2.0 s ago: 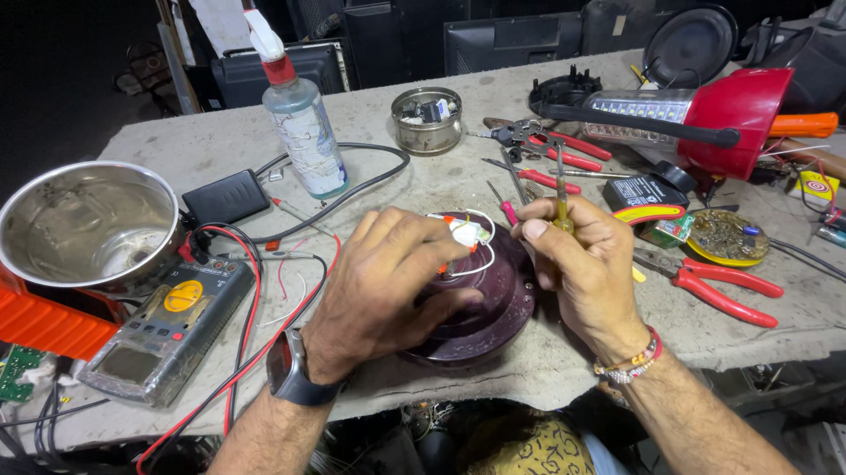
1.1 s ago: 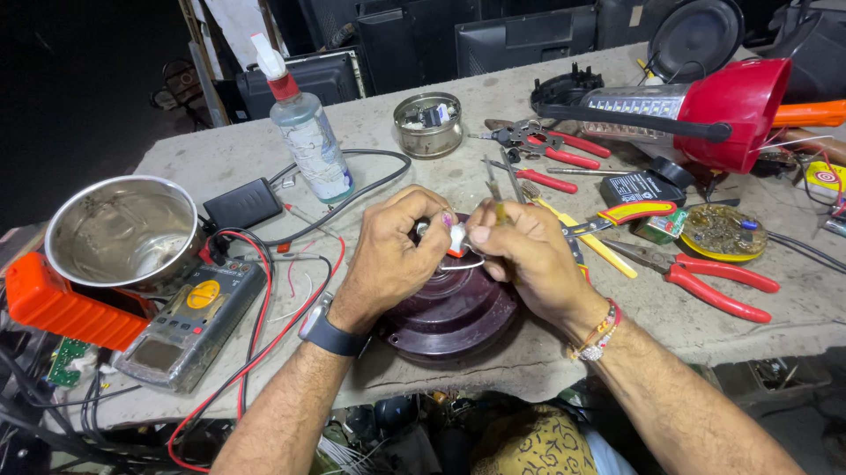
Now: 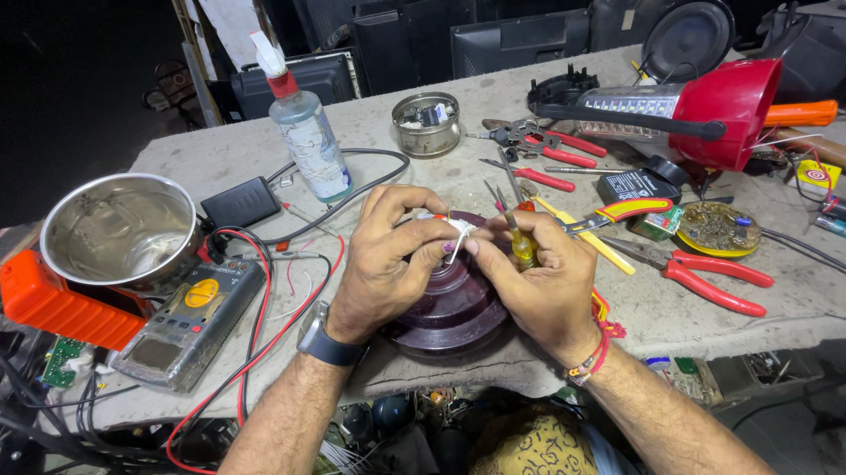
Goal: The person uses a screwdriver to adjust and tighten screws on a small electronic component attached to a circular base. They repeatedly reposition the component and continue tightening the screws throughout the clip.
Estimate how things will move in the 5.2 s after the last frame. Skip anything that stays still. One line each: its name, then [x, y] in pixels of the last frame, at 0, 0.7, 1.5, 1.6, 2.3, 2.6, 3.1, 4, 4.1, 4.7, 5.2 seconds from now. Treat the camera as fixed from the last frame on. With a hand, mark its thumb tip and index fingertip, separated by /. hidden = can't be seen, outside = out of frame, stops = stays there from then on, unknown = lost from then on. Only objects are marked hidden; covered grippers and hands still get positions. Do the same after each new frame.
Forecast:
yellow-handled screwdriver: [516, 235] [542, 211] [480, 265] [469, 260] [468, 248] [469, 250] [456, 252] [545, 248] [546, 265] [519, 304] [513, 298]
left hand: [451, 245]/[451, 229] [443, 242]/[438, 211] [435, 279]/[426, 272] [433, 279]/[423, 271] [431, 278]/[428, 257] [429, 272]/[422, 229] [426, 261]/[434, 219] [437, 276]/[431, 223] [439, 273]/[428, 219] [430, 261]/[429, 211] [432, 262]/[430, 210]
right hand: [475, 244]/[493, 224] [502, 233]/[514, 222] [460, 276]/[448, 247] [453, 273]/[438, 249] [452, 269]/[447, 251] [457, 268]/[453, 251] [461, 263]/[462, 247] [536, 272]/[550, 254] [541, 285]/[549, 273] [512, 314]/[526, 292] [506, 309]/[519, 290]

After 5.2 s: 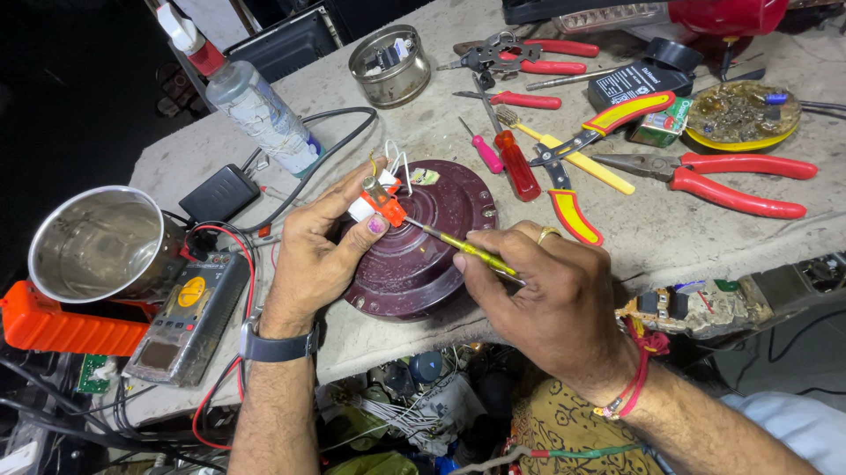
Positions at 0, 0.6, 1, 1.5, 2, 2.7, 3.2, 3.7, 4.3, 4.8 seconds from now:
yellow-handled screwdriver: [469, 249] [443, 244] [441, 242] [441, 252] [432, 246] [434, 248] [438, 244] [474, 182] [417, 223] [407, 231]
left hand: [389, 223]/[378, 166] [387, 225]/[376, 172] [388, 227]/[374, 172] [393, 233]/[375, 170] [393, 232]/[374, 172] [397, 237]/[374, 169] [399, 239]/[375, 170] [398, 231]/[373, 171] [389, 232]/[379, 169] [386, 229]/[384, 164]
right hand: [463, 263]/[474, 239] [439, 258]/[479, 274] [449, 251]/[462, 235] [443, 264]/[450, 228] [441, 269]/[443, 246] [446, 264]/[445, 229] [451, 265]/[451, 235] [448, 205]/[434, 179] [417, 221]/[391, 204] [423, 212]/[398, 195]

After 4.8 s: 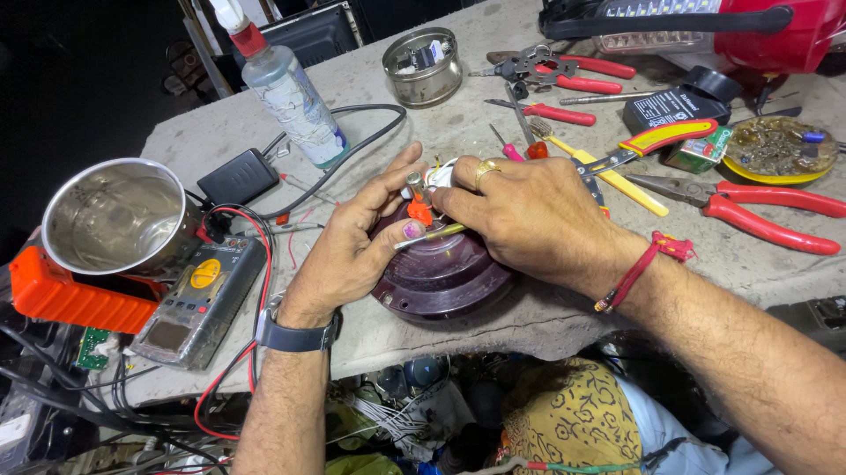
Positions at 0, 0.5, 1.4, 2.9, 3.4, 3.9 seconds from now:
yellow-handled screwdriver: [444, 232] [437, 235] [457, 219] [503, 239] [513, 253] [512, 252]
left hand: [422, 228]/[425, 163] [422, 230]/[422, 168] [434, 240]/[404, 140] [445, 239]/[455, 147] stops
right hand: [462, 215]/[439, 195] [458, 219]/[452, 196] [454, 226]/[441, 207] [524, 271]/[522, 238] [515, 269]/[518, 237] [510, 267]/[520, 240]

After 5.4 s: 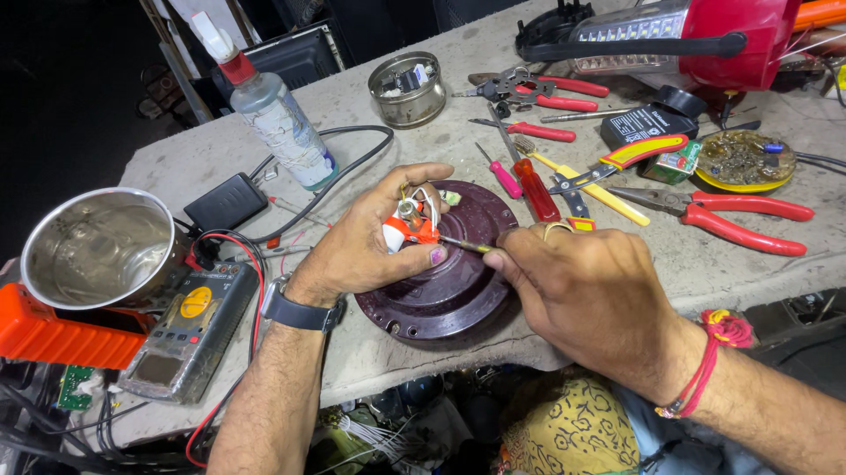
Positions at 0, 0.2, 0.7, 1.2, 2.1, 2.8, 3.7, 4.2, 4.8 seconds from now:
yellow-handled screwdriver: [485, 249] [486, 252] [482, 252] [481, 246] [453, 203] [537, 165] [547, 180] [552, 188] [552, 188]
round maroon fan motor with orange connector and wires: [436, 264] [437, 264] [437, 264] [435, 263] [425, 267] [432, 261] [422, 261] [417, 265] [414, 264]
left hand: [439, 260]/[448, 173] [440, 262]/[448, 175] [440, 260]/[451, 174] [434, 257]/[449, 168] [381, 189]/[399, 173] [396, 168]/[411, 171] [418, 195]/[428, 185] [424, 192]/[435, 192] [431, 194]/[436, 191]
right hand: [489, 266]/[515, 258] [500, 282]/[516, 258] [497, 284]/[500, 258] [484, 251]/[516, 262] [440, 224]/[446, 208] [492, 183]/[506, 162] [466, 199]/[464, 187] [452, 213]/[454, 201] [437, 197]/[437, 175]

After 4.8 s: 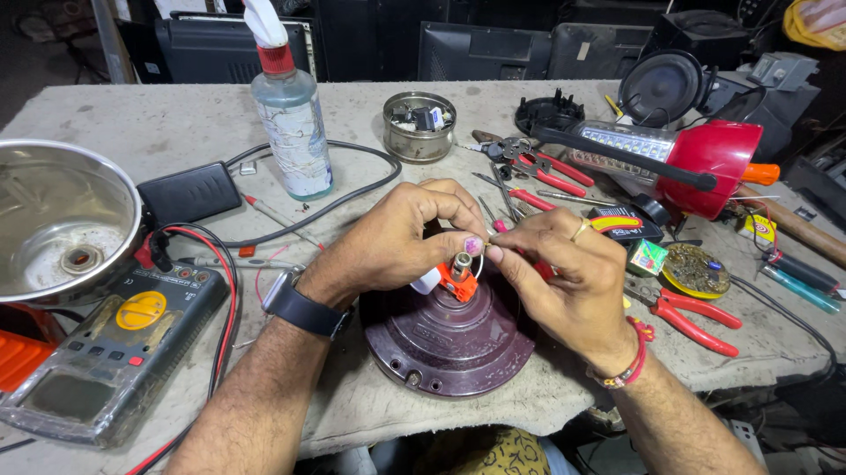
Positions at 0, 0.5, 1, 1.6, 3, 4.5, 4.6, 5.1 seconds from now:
round maroon fan motor with orange connector and wires: [448, 315] [448, 316] [447, 315] [446, 311] [465, 308] [448, 309] stops
yellow and red wire stripper: [594, 226] [594, 226] [568, 253] [591, 207] [636, 317] [497, 285] [498, 284] [507, 279]
left hand: [475, 248]/[478, 245] [475, 246]/[475, 245] [471, 245]/[471, 246] [467, 244]/[476, 241] [458, 241]/[460, 236] [456, 240]/[459, 244] [456, 240]/[460, 244] [460, 235]/[466, 245]
right hand: [490, 255]/[498, 235] [538, 243]/[533, 252] [585, 261]/[600, 211] [630, 207]/[655, 192] [601, 330]/[694, 261] [473, 318]/[519, 274] [475, 315]/[518, 274] [492, 318]/[520, 289]

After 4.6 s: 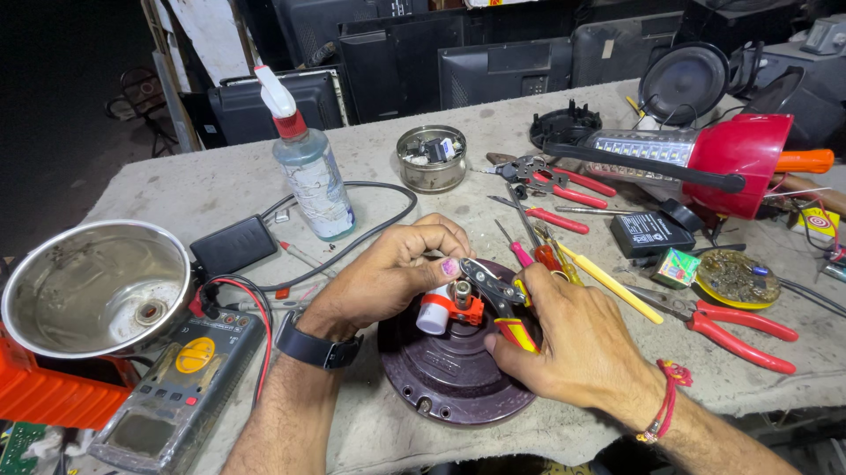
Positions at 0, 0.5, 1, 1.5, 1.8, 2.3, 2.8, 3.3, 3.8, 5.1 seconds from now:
yellow and red wire stripper: [510, 310] [519, 304] [657, 225] [599, 246] stops
left hand: [460, 272]/[465, 275] [465, 267]/[473, 274] [471, 267]/[470, 282] [471, 275]/[473, 278] [468, 273]/[469, 277] [469, 272]/[470, 275] [470, 277]/[479, 281] [470, 273]/[478, 277] [469, 277]/[472, 275] [470, 276]/[469, 246]
right hand: [487, 344]/[528, 300] [505, 345]/[534, 314] [626, 258]/[638, 220] [548, 287]/[561, 255] [504, 304]/[507, 294] [504, 284]/[508, 271] [498, 278]/[497, 276] [508, 280]/[503, 270] [494, 271]/[491, 274] [494, 273]/[500, 273]

